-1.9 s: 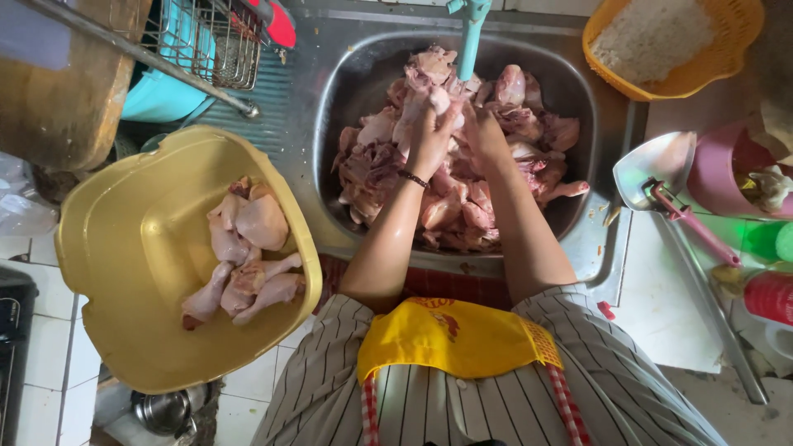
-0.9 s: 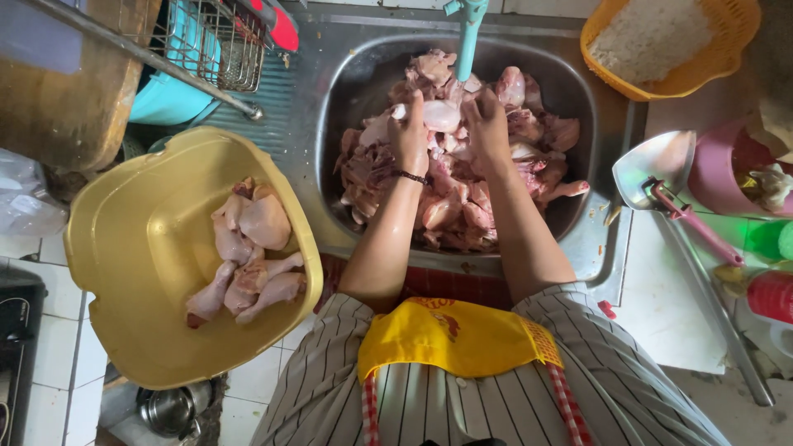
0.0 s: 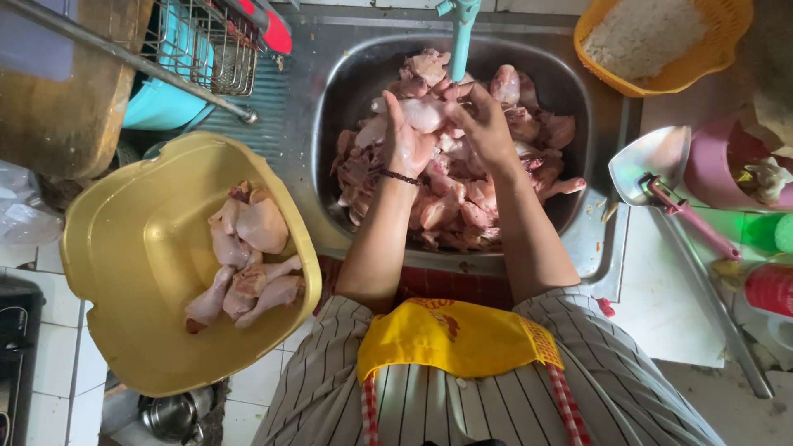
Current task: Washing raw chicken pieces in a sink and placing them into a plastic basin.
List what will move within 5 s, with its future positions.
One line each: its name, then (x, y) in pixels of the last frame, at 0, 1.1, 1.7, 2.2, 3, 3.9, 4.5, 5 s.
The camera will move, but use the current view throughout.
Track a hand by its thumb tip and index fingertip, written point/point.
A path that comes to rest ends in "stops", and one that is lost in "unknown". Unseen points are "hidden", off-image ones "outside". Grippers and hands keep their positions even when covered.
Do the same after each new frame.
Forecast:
raw chicken drumstick: (418, 114) (423, 106) (460, 153) (249, 195) (264, 248) stops
left hand: (383, 92)/(423, 93) (452, 130)/(451, 114) (456, 173)/(454, 165) (289, 166)/(282, 155) (455, 105)/(442, 93) (467, 127)/(452, 98) (464, 123)/(446, 88) (462, 122)/(455, 97)
right hand: (449, 107)/(448, 101) (458, 105)/(462, 109) (490, 87)/(481, 114) (438, 168)/(449, 167) (453, 86)/(455, 81) (468, 85)/(463, 87) (435, 98)/(441, 94) (460, 91)/(459, 81)

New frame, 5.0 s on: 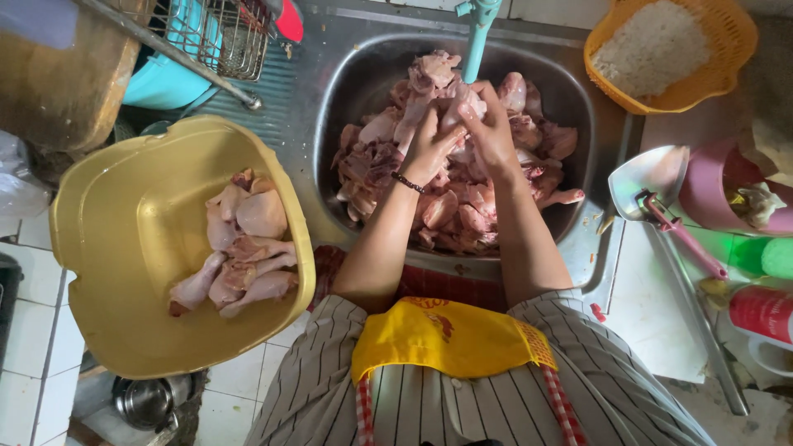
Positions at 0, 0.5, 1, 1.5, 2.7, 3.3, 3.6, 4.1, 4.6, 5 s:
raw chicken wing piece: (465, 107) (470, 113) (454, 120) (457, 121) (438, 122) (423, 98) (226, 112) (196, 234) stops
raw chicken drumstick: hidden hidden hidden hidden hidden hidden hidden (427, 142) (442, 111) (473, 115)
left hand: (467, 131)/(461, 105) (466, 133)/(471, 109) (457, 103)/(451, 103) (453, 97)/(462, 96) (424, 94)/(441, 103) (411, 93)/(403, 84) (237, 161)/(235, 122) (380, 99)/(388, 85) (439, 98)/(449, 85) (460, 105)/(461, 122)
right hand: (469, 100)/(468, 89) (497, 87)/(486, 97) (469, 95)/(457, 108) (482, 91)/(475, 102) (443, 110)/(448, 110) (453, 106)/(459, 108) (422, 178)/(412, 152) (437, 136)/(432, 124) (465, 98)/(463, 84) (500, 76)/(484, 102)

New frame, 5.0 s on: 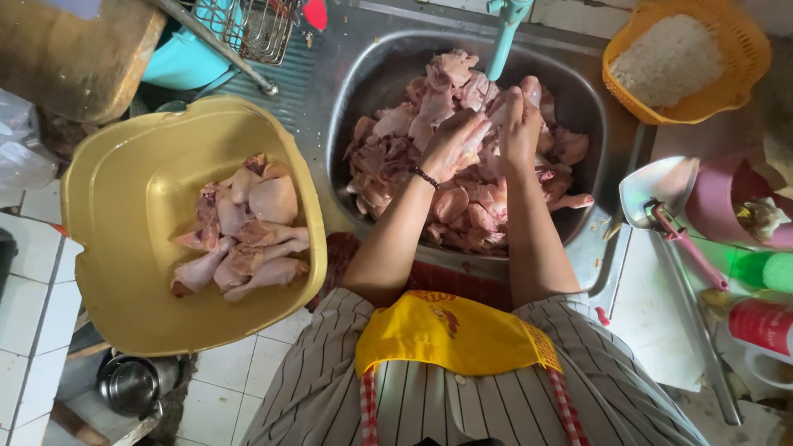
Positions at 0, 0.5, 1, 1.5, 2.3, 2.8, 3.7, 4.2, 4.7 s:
raw chicken drumstick: (486, 124) (463, 132) (472, 117) (480, 123) (468, 149) (464, 153) (425, 138) (434, 148) (444, 147)
left hand: (473, 113)/(472, 130) (447, 109)/(462, 109) (474, 113)/(475, 95) (479, 137)/(472, 105) (456, 140)/(458, 149) (457, 126)/(473, 116) (412, 110)/(439, 115) (436, 104)/(455, 129) (456, 119)/(458, 118)
right hand: (515, 87)/(497, 112) (452, 151)/(443, 120) (458, 125)/(472, 91) (489, 99)/(491, 102) (463, 124)/(461, 137) (466, 123)/(464, 136) (517, 97)/(513, 124) (452, 129)/(450, 147) (492, 110)/(493, 130)

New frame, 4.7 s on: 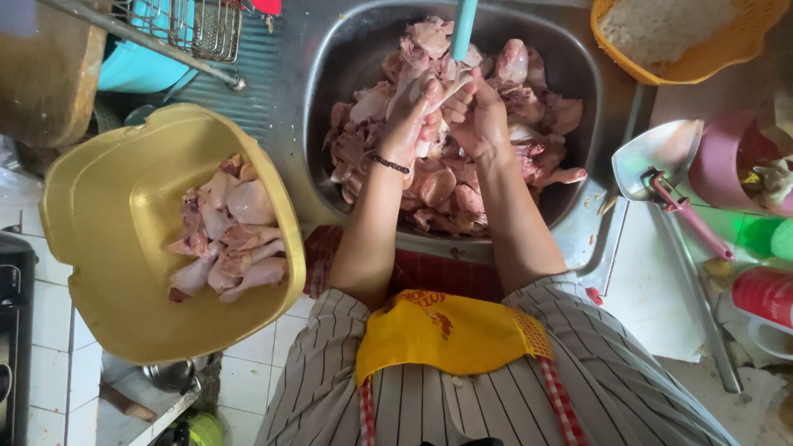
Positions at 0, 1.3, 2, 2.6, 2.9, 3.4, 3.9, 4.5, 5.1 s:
raw chicken drumstick: (430, 114) (180, 238) stops
raw chicken thigh piece: hidden (444, 92) (412, 81) (475, 86) (433, 77) (446, 94) (442, 83) (451, 88) (444, 82)
left hand: (435, 85)/(438, 82) (425, 94)/(410, 73) (409, 95)/(408, 85) (425, 77)/(418, 62) (426, 78)/(427, 65) (428, 74)/(457, 71) (418, 74)/(425, 67) (442, 84)/(434, 76) (428, 78)/(421, 74)
right hand: (476, 70)/(478, 94) (464, 63)/(453, 57) (467, 72)/(465, 59) (462, 76)/(441, 61) (420, 95)/(410, 66) (443, 81)/(436, 64) (440, 82)/(435, 71) (461, 66)/(464, 73) (465, 54)/(463, 73)

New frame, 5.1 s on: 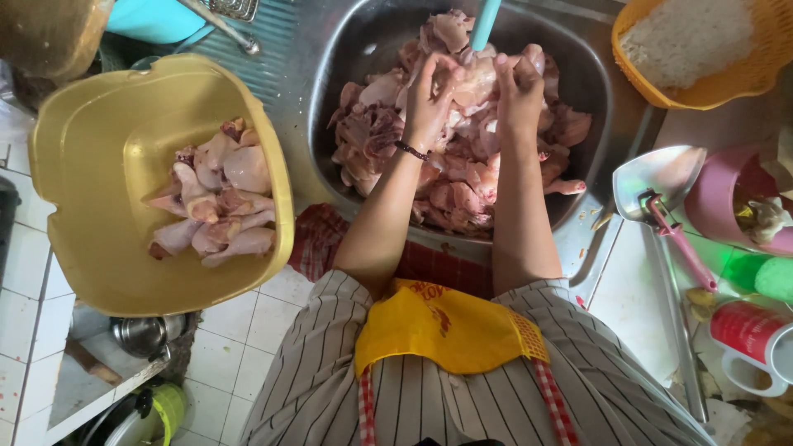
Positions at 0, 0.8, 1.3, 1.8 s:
raw chicken thigh piece: (475, 82) (469, 89) (313, 99) (214, 87)
small raw chicken piece: hidden hidden (493, 116) (462, 39)
left hand: (462, 75)/(456, 69) (458, 72)/(455, 62) (283, 89)/(277, 85) (369, 67)/(362, 49)
right hand: (502, 56)/(496, 74) (475, 65)/(473, 72) (484, 112)/(493, 118) (445, 56)/(457, 33)

